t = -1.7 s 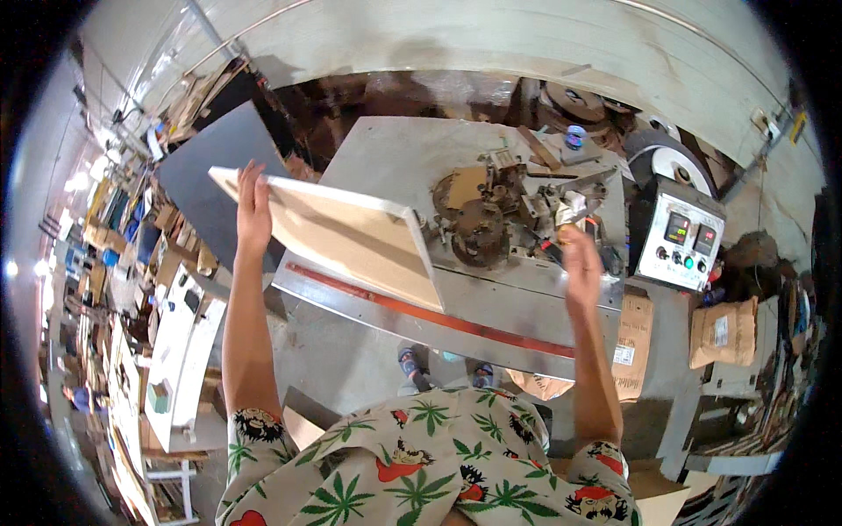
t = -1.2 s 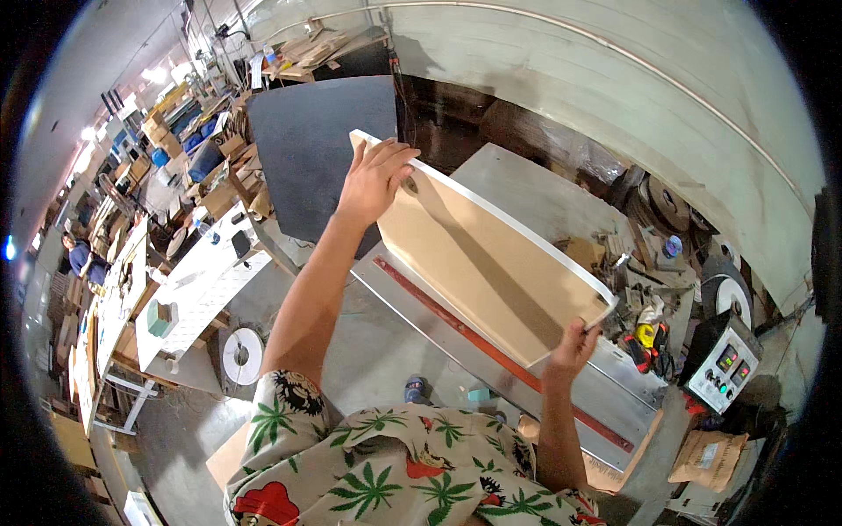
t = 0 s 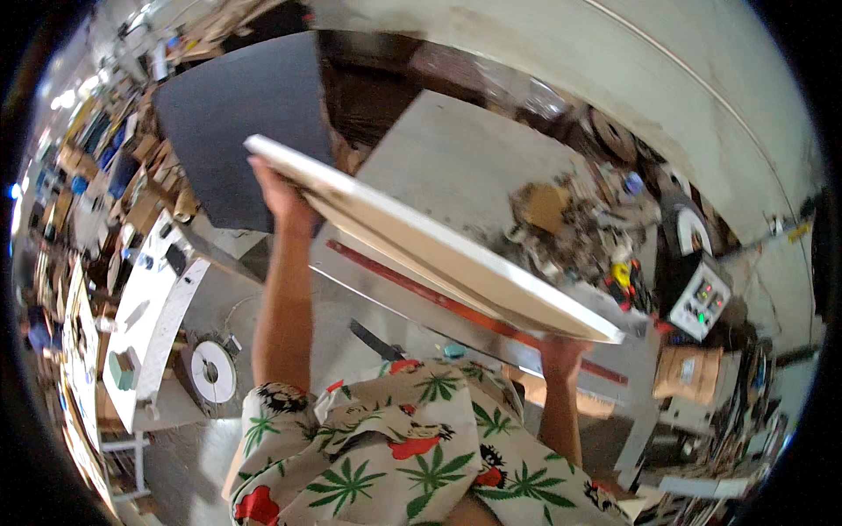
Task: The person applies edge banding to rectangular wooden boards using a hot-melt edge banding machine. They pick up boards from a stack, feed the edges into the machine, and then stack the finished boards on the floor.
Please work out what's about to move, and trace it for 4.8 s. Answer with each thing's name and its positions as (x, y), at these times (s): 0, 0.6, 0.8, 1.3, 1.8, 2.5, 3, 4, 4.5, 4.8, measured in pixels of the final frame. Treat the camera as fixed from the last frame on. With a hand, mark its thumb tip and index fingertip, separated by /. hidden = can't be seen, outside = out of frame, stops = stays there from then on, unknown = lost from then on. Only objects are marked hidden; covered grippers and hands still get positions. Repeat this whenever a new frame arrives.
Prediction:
wooden board with two holes and white edging: (428, 256) (401, 350) (383, 367) (319, 437) outside hidden hidden outside stops
left hand: (251, 167)/(279, 149) (230, 281)/(233, 260) (209, 339)/(200, 311) (173, 490)/(155, 465) unknown
right hand: (560, 323)/(553, 302) (493, 342)/(475, 342) (487, 345)/(468, 344) (427, 341)/(401, 334) (282, 393)/(267, 390) unknown

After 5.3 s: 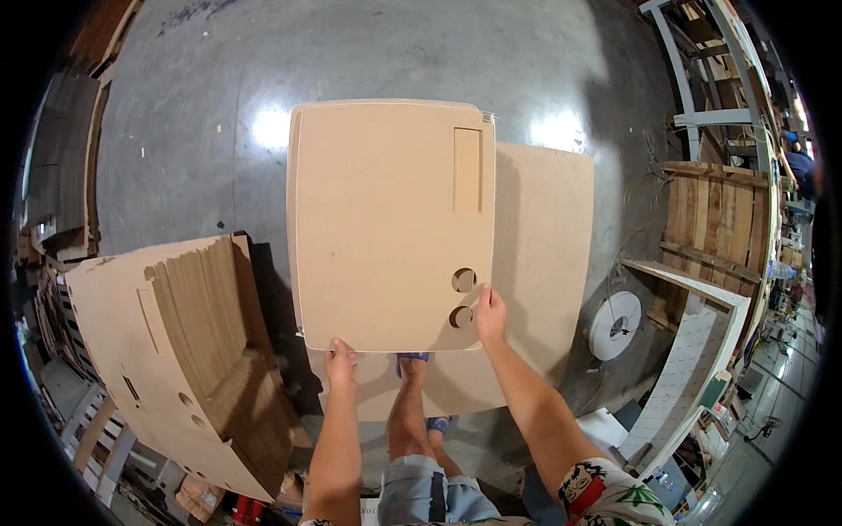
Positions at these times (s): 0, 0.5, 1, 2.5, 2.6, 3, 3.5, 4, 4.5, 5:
wooden board with two holes and white edging: (395, 226) (395, 228) (402, 231) (390, 240) (392, 242) (379, 262) (373, 289) stops
left hand: (338, 340)/(340, 341) (339, 339)/(343, 342) (307, 335)/(303, 330) (322, 342)/(318, 339) (322, 343)/(319, 340) (337, 342)/(335, 335) (377, 396)/(373, 387) (419, 506)/(418, 502) (388, 521)/(388, 515) outside/(369, 525)
right hand: (487, 285)/(479, 301) (486, 285)/(484, 283) (481, 252)/(477, 249) (488, 257)/(490, 249) (489, 255)/(491, 248) (490, 296)/(495, 283) (474, 360)/(476, 346) (559, 434)/(558, 436) (454, 446)/(450, 437) (307, 504)/(295, 494)

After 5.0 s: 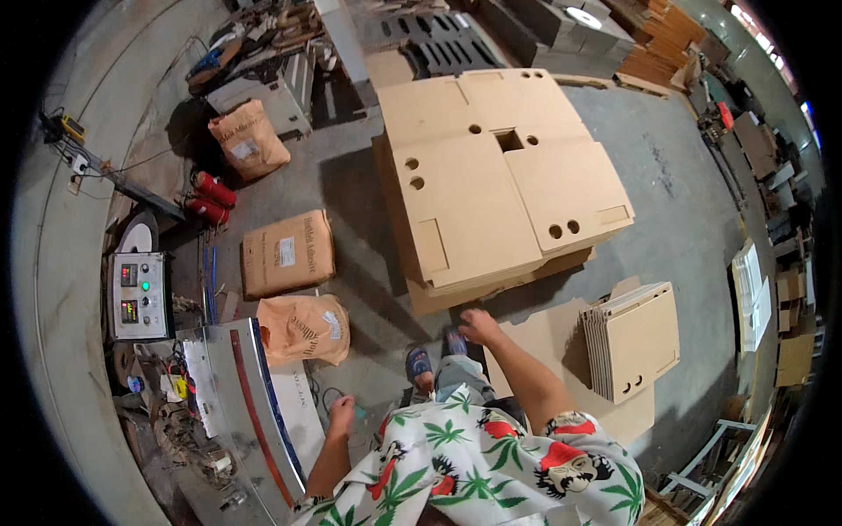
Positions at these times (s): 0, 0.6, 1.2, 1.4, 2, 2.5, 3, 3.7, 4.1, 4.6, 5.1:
wooden board with two holes and a recess: (467, 210) (459, 209) (431, 229) (407, 261) (383, 312) (354, 395) (328, 468) (329, 465) (326, 467) (329, 433) (307, 413)
left hand: (351, 398)/(354, 397) (366, 423)/(366, 431) (376, 371)/(370, 368) (401, 353)/(391, 347) (372, 377)/(369, 380) (312, 507)/(302, 498) outside/(301, 525) outside/(307, 522) outside (308, 505)/(298, 508) (285, 478)/(265, 478)
right hand: (460, 330)/(463, 316) (432, 285)/(432, 279) (389, 319)/(381, 299) (359, 332)/(355, 317) (364, 336)/(360, 313) (467, 349)/(442, 348) (413, 373)/(408, 374) (411, 383)/(410, 383) (403, 388)/(402, 381) (386, 378)/(384, 373) (356, 346)/(351, 349)

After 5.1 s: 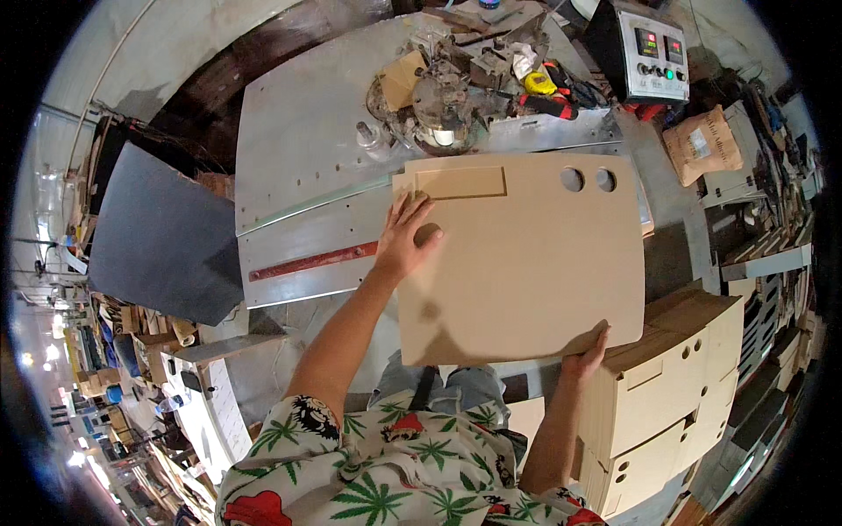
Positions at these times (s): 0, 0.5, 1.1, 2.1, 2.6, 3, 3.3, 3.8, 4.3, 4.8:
wooden board with two holes and a recess: (520, 260) (518, 256) (507, 255) (439, 259) (412, 257) (397, 256) (380, 252) (363, 250) (344, 252) (330, 256)
left hand: (438, 234)/(431, 203) (436, 232)/(428, 203) (424, 234)/(414, 204) (350, 183)/(341, 169) (363, 180)/(355, 166) (342, 183)/(331, 167) (321, 186)/(309, 171) (286, 192)/(275, 178) (265, 203)/(254, 191) (249, 214)/(237, 204)
right hand: (609, 334)/(600, 323) (605, 320)/(596, 311) (595, 324)/(586, 317) (543, 347)/(537, 340) (509, 359)/(507, 348) (526, 330)/(530, 325) (502, 332)/(506, 334) (468, 322)/(473, 322) (446, 321)/(453, 321) (425, 320)/(433, 318)

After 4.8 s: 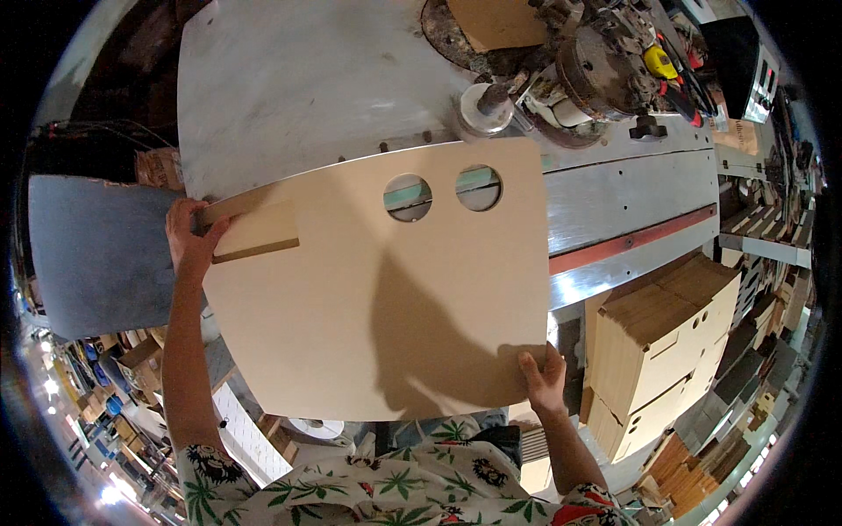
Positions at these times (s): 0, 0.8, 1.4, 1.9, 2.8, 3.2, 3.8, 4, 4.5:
wooden board with two holes and a recess: (382, 283) (352, 296) (340, 282) (336, 266) (325, 245) (321, 237) (304, 249) (299, 258) (324, 273)
left hand: (223, 219)/(202, 206) (255, 367)/(256, 359) (263, 367)/(275, 362) (274, 367)/(290, 362) (272, 364)/(299, 348) (242, 336)/(210, 334) (190, 296)/(195, 306) (201, 316)/(212, 316) (258, 355)/(258, 339)
right hand: (522, 354)/(524, 345) (499, 344)/(511, 331) (431, 252)/(493, 211) (419, 219)/(467, 167) (413, 284)/(444, 246) (404, 264)/(427, 226) (381, 242)/(393, 202) (377, 244)/(382, 201) (385, 262)/(411, 225)

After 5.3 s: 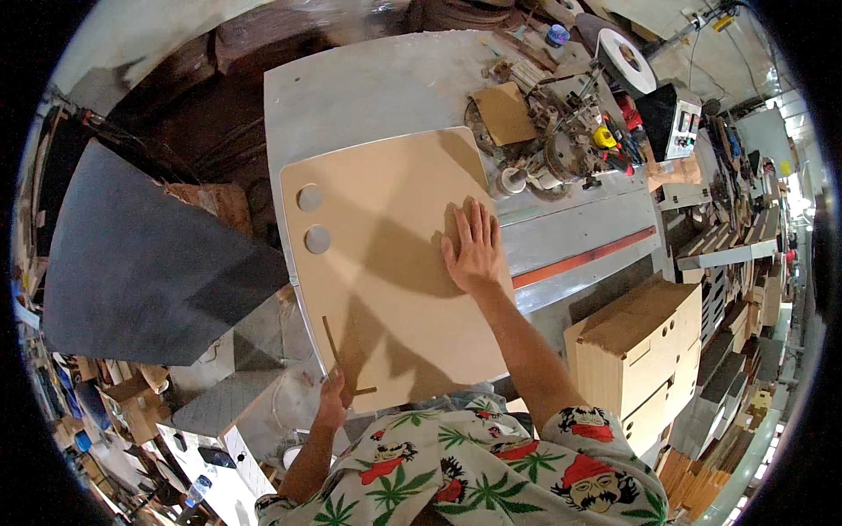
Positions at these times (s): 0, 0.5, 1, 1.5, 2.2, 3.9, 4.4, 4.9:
wooden board with two holes and a recess: (395, 267) (403, 254) (397, 242) (393, 230) (368, 224) (362, 246) (360, 238) (362, 230)
left hand: (335, 369)/(349, 364) (355, 362)/(366, 358) (358, 352)/(377, 345) (350, 367)/(324, 367) (228, 223)/(222, 220) (253, 332)/(251, 335) (261, 302)/(266, 300) (269, 305)/(279, 303)
right hand: (449, 239)/(462, 207) (481, 322)/(490, 294) (483, 308)/(499, 279) (475, 281)/(486, 256) (470, 251)/(473, 226) (443, 241)/(462, 211) (446, 218)/(458, 187) (468, 279)/(492, 255)

